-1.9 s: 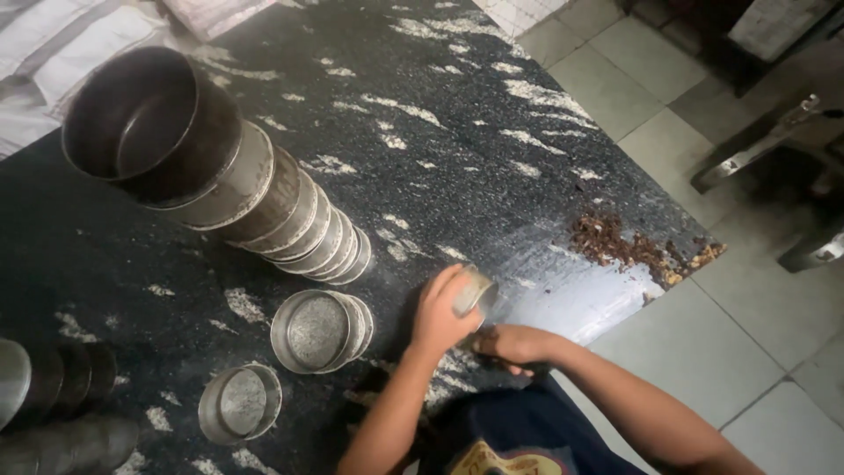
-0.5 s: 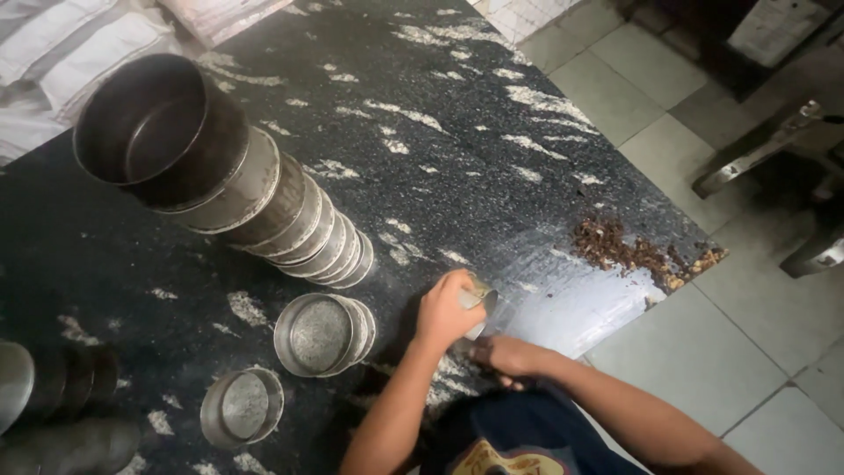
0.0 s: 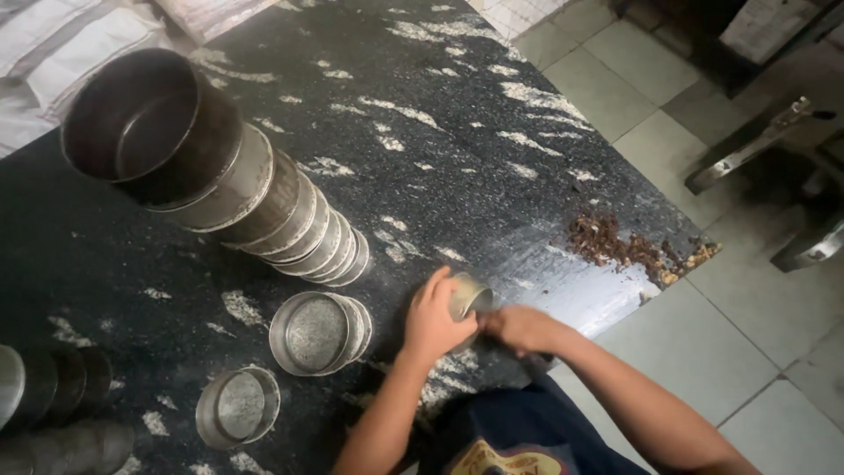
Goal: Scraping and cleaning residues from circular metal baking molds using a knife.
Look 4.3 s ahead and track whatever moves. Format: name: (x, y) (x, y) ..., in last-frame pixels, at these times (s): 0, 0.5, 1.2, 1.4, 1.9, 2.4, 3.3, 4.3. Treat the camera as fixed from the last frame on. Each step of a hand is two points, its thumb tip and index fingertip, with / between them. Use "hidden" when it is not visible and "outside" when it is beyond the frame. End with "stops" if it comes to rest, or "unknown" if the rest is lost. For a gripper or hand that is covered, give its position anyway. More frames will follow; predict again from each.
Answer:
small round metal baking mold: (470, 302) (476, 303) (472, 307) (469, 305) (448, 306) (460, 261) (469, 296) (473, 276)
black-handled knife: (483, 321) (494, 318) (490, 314) (477, 350) (481, 356) (520, 330) (539, 301) (517, 343)
left hand: (472, 312)/(460, 285) (480, 311)/(470, 287) (478, 316)/(468, 293) (474, 308)/(461, 286) (437, 290)/(422, 275) (461, 286)/(439, 255) (486, 341)/(498, 316) (474, 306)/(448, 263)
right hand: (486, 332)/(482, 341) (499, 320)/(508, 324) (491, 330)/(499, 337) (480, 353)/(485, 364) (519, 389)/(488, 346) (523, 355)/(517, 351) (539, 319)/(535, 322) (521, 344)/(509, 357)

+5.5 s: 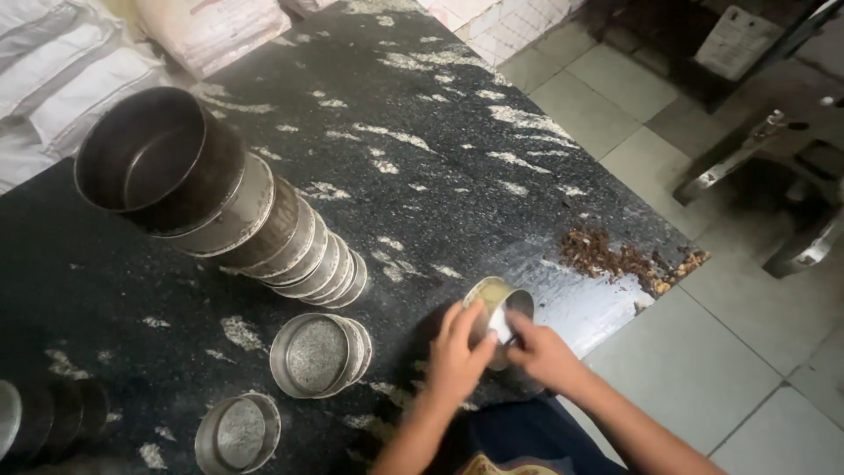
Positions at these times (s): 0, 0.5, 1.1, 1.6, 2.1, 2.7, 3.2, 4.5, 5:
small round metal baking mold: (498, 314) (491, 332) (499, 324) (492, 333) (477, 325) (484, 331) (487, 316) (474, 327) (490, 337)
black-handled knife: (510, 339) (492, 367) (503, 351) (497, 362) (493, 360) (493, 362) (503, 347) (526, 358) (496, 360)
left hand: (490, 331)/(473, 297) (487, 331)/(474, 295) (486, 338)/(473, 311) (483, 345)/(469, 306) (478, 336)/(461, 302) (481, 341)/(466, 295) (479, 336)/(463, 292) (461, 355)/(455, 316) (483, 343)/(472, 298)
right hand: (511, 351)/(503, 323) (500, 379)/(484, 340) (506, 364)/(497, 318) (502, 374)/(489, 335) (502, 380)/(479, 346) (492, 377)/(478, 345) (496, 364)/(484, 334) (528, 348)/(512, 353) (490, 366)/(479, 358)

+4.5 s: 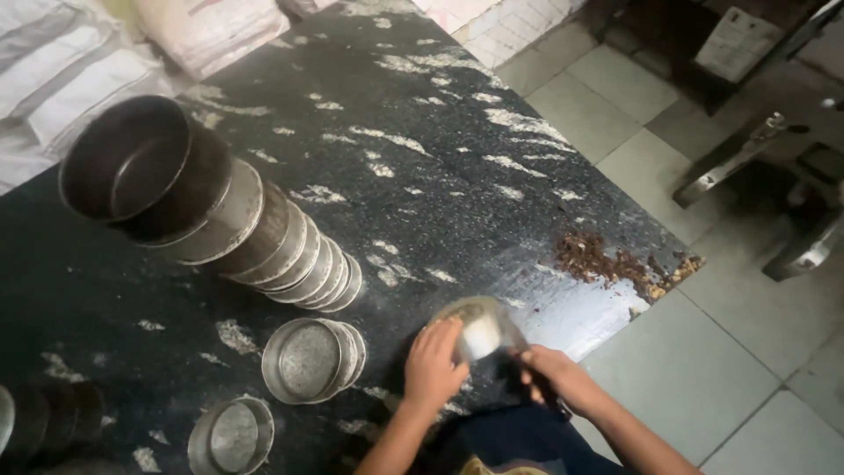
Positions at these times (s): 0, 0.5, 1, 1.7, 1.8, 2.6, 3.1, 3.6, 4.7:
small round metal baking mold: (475, 329) (490, 338) (485, 324) (492, 323) (494, 318) (495, 329) (487, 336) (497, 326) (492, 333)
black-handled knife: (527, 360) (497, 361) (522, 351) (511, 354) (515, 353) (494, 352) (500, 357) stops
left hand: (462, 356)/(456, 317) (483, 345)/(472, 300) (483, 354)/(467, 305) (486, 359)/(470, 306) (484, 357)/(469, 307) (481, 354)/(474, 306) (481, 361)/(469, 308) (480, 357)/(468, 309) (482, 345)/(480, 305)
right hand: (529, 350)/(513, 355) (491, 368)/(480, 359) (507, 333)/(497, 331) (504, 337)/(494, 326) (502, 338)/(493, 322) (496, 361)/(490, 348) (498, 349)/(490, 341) (501, 340)/(497, 337) (522, 379)/(517, 371)

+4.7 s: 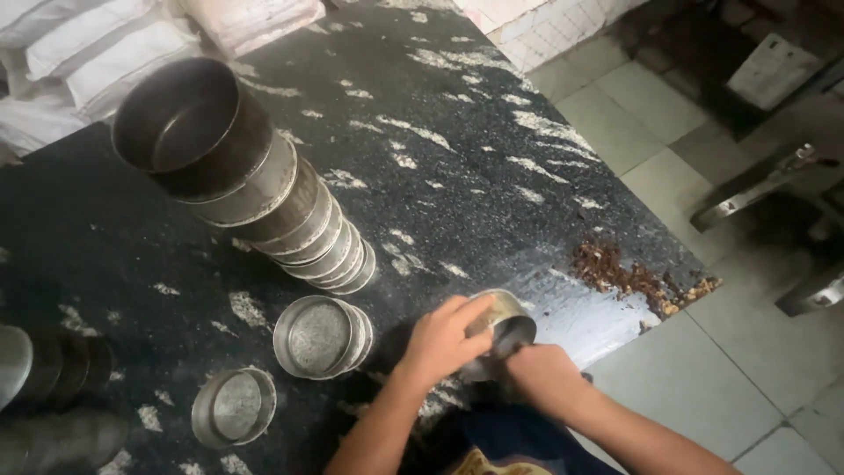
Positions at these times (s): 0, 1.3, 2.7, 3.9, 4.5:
small round metal baking mold: (500, 326) (474, 279) (481, 280) (467, 272) (476, 275)
black-handled knife: (506, 356) (513, 338) (541, 308) (557, 289) (535, 301)
left hand: (488, 336)/(490, 297) (474, 319)/(449, 275) (478, 318)/(452, 272) (467, 303)/(446, 267) (476, 305)/(453, 272)
right hand: (522, 375)/(518, 367) (512, 363)/(519, 337) (533, 332)/(530, 296) (548, 316)/(552, 301) (548, 316)/(537, 326)

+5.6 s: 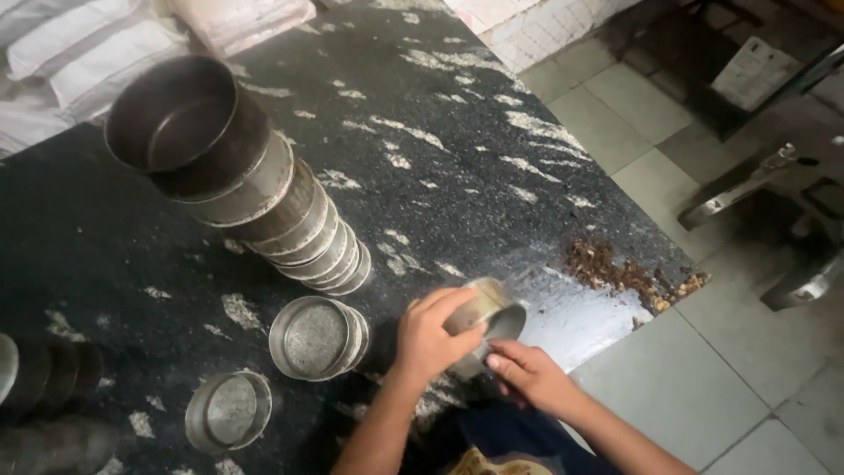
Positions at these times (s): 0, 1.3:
small round metal baking mold: (485, 319) (466, 318)
black-handled knife: (488, 352) (507, 336)
left hand: (482, 328)/(470, 288) (453, 314)/(445, 287)
right hand: (498, 356)/(486, 350) (509, 351)/(515, 349)

